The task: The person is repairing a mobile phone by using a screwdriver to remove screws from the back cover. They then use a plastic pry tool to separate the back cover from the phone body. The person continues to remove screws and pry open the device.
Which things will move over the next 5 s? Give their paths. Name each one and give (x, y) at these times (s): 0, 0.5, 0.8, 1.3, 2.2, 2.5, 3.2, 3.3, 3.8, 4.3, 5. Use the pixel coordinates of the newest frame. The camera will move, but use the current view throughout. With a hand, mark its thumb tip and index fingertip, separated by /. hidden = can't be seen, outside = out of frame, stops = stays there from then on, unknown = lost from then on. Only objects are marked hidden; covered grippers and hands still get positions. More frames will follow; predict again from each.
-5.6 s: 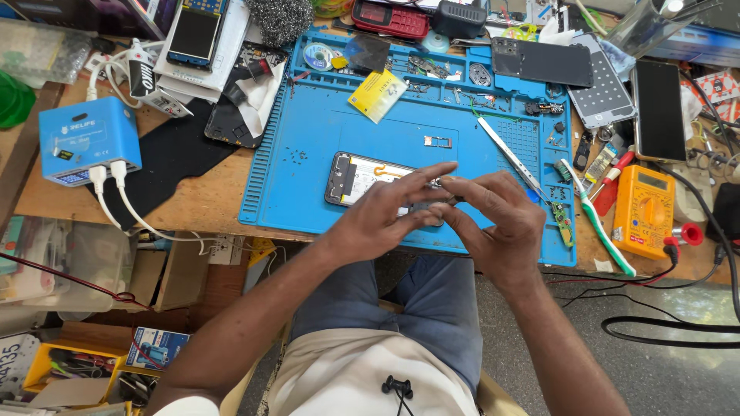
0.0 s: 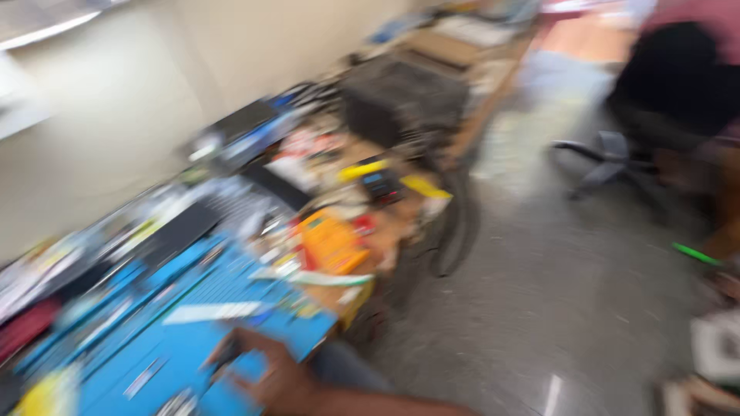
opened smartphone: (176, 406) (176, 406) (176, 406) (176, 406) outside outside outside outside outside outside outside
black and silver precision screwdriver: (223, 356) (213, 348) (209, 362) (202, 375) outside outside outside outside outside outside outside
left hand: outside/(149, 398) outside outside outside outside outside outside outside outside outside outside
right hand: (230, 376)/(219, 341) (237, 345)/(234, 295) (238, 357)/(237, 304) (227, 368)/(234, 309) outside/(172, 354) outside outside outside outside outside outside

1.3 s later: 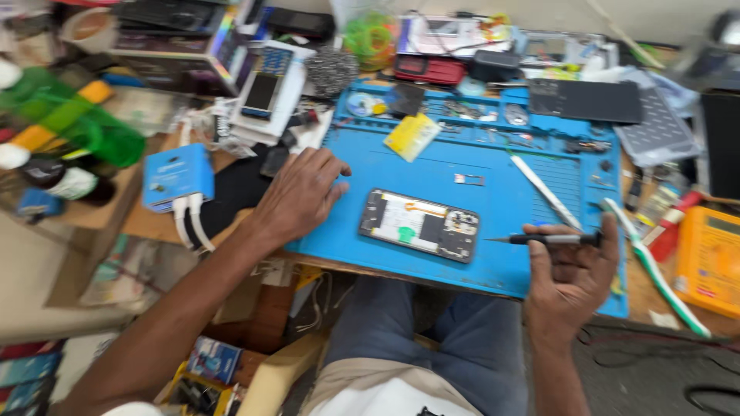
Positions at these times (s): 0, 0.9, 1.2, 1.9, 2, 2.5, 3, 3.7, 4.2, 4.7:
opened smartphone: (419, 225) (402, 224) (398, 222) (385, 224) (380, 226) (386, 245) (392, 241) (388, 238) (387, 235) (399, 242)
black and silver precision screwdriver: (553, 239) (491, 222) (445, 206) (408, 198) (401, 200) (414, 225) (434, 216) (427, 212) (431, 209) (490, 224)
left hand: (347, 194)/(347, 175) (362, 247)/(364, 185) (361, 241)/(361, 184) (357, 241)/(367, 186) (372, 238)/(386, 183) (440, 241)/(442, 183) (441, 233)/(441, 186) (445, 232)/(445, 180) (394, 221)/(396, 211) (404, 233)/(406, 228)
right hand: (533, 244)/(606, 220) (487, 230)/(552, 202) (447, 221)/(480, 187) (418, 219)/(421, 168) (420, 221)/(416, 171) (429, 226)/(425, 184) (433, 233)/(442, 180) (428, 234)/(451, 168) (441, 226)/(469, 164) (476, 237)/(561, 191)

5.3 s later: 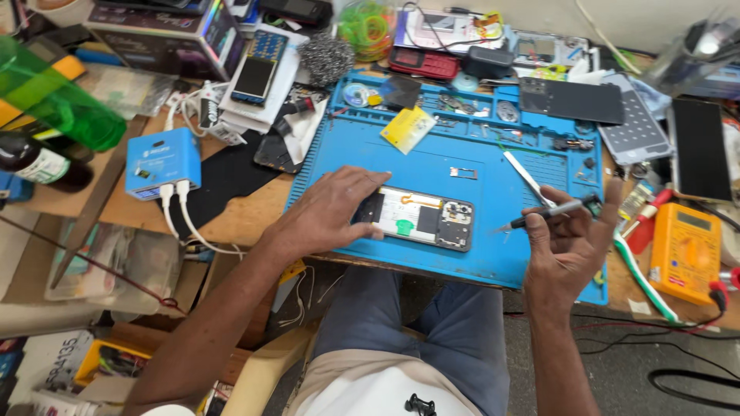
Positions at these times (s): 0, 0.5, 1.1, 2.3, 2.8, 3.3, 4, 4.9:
opened smartphone: (414, 217) (414, 224) (428, 171) (430, 207) (451, 225) (459, 225) (465, 226) (475, 230)
black and silver precision screwdriver: (552, 213) (551, 227) (589, 228) stops
blue plastic pry pick: hidden (536, 228) (536, 228) (540, 230) (503, 232) (507, 227) (505, 225) (511, 221)
left hand: (376, 233)/(383, 175) (394, 224)/(396, 196) (421, 211)/(416, 176) (430, 201)/(422, 178) (457, 225)/(452, 205) (469, 226)/(463, 208) (483, 226)/(477, 214) (503, 233)/(496, 219)
right hand: (530, 216)/(615, 189) (538, 232)/(555, 185) (479, 242)/(492, 201) (535, 240)/(538, 227) (514, 242)/(509, 213) (515, 239)/(513, 211) (514, 236)/(513, 211) (515, 232)/(525, 209)

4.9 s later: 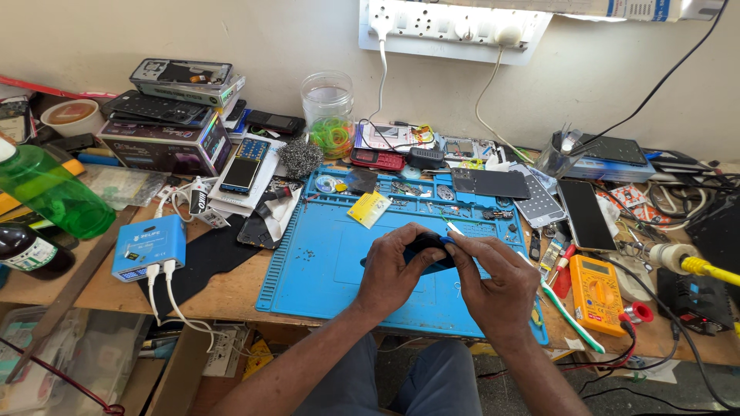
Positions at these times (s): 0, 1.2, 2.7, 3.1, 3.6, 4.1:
opened smartphone: (425, 253) (440, 254) (398, 268) (396, 268) (395, 276) (394, 280)
blue plastic pry pick: (446, 240) (474, 246) (433, 298) (420, 306) (421, 308) (461, 291)
left hand: (445, 252)/(439, 245) (467, 255)/(457, 245) (403, 305)/(405, 300) (389, 307)/(386, 304) (397, 314)/(384, 318) (395, 317)/(384, 321)
right hand: (451, 249)/(453, 231) (479, 251)/(485, 247) (436, 303)/(433, 298) (426, 313)/(429, 308) (426, 314)/(428, 310) (465, 297)/(468, 288)

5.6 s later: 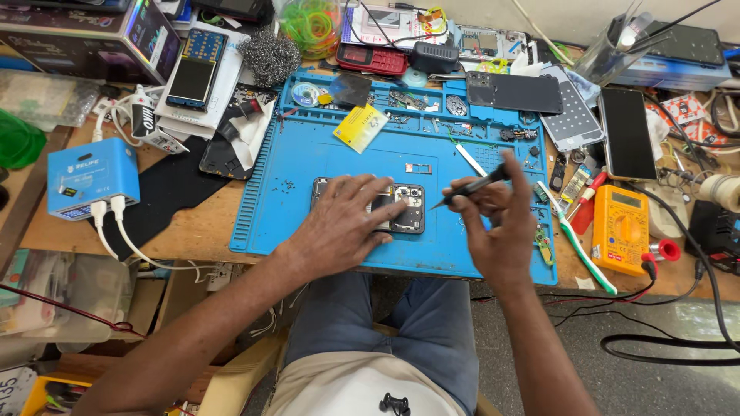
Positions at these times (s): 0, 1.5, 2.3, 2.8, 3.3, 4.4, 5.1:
black and silver precision screwdriver: (474, 186) (440, 184) (437, 188) (438, 193) (442, 189) (449, 188) (441, 194)
left hand: (387, 241)/(402, 203) (378, 234)/(399, 209) (425, 205)/(439, 144) (439, 222)/(447, 158) (439, 214)/(446, 165) (406, 216)/(411, 210) (406, 222)/(413, 204)
right hand: (456, 199)/(505, 153) (431, 198)/(457, 160) (432, 202)/(436, 159) (436, 202)/(439, 166) (429, 209)/(439, 164) (442, 202)/(477, 147) (431, 209)/(452, 160)

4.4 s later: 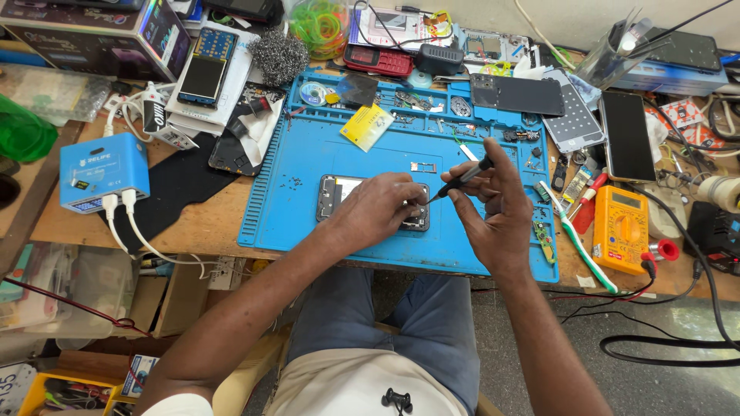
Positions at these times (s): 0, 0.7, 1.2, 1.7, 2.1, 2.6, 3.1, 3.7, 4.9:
opened smartphone: (373, 202) (377, 203) (380, 202) (380, 202) (380, 202) (380, 202) (369, 197) (366, 194) (369, 173)
black and silver precision screwdriver: (459, 180) (451, 186) (451, 185) (482, 177) (512, 190) (506, 178) (445, 167) (426, 161) (426, 130)
left hand: (415, 209)/(420, 203) (414, 215)/(421, 198) (435, 201)/(441, 160) (429, 208)/(432, 200) (315, 157)/(315, 154) (298, 158)/(308, 143) (394, 226)/(397, 194) (390, 224)/(393, 192) (421, 162)/(430, 119)
right hand: (451, 194)/(487, 140) (440, 201)/(462, 153) (439, 200)/(455, 152) (470, 191)/(515, 140) (497, 199)/(546, 170) (483, 186)/(534, 157) (433, 176)/(460, 139) (413, 172)/(429, 135) (420, 139)/(431, 102)

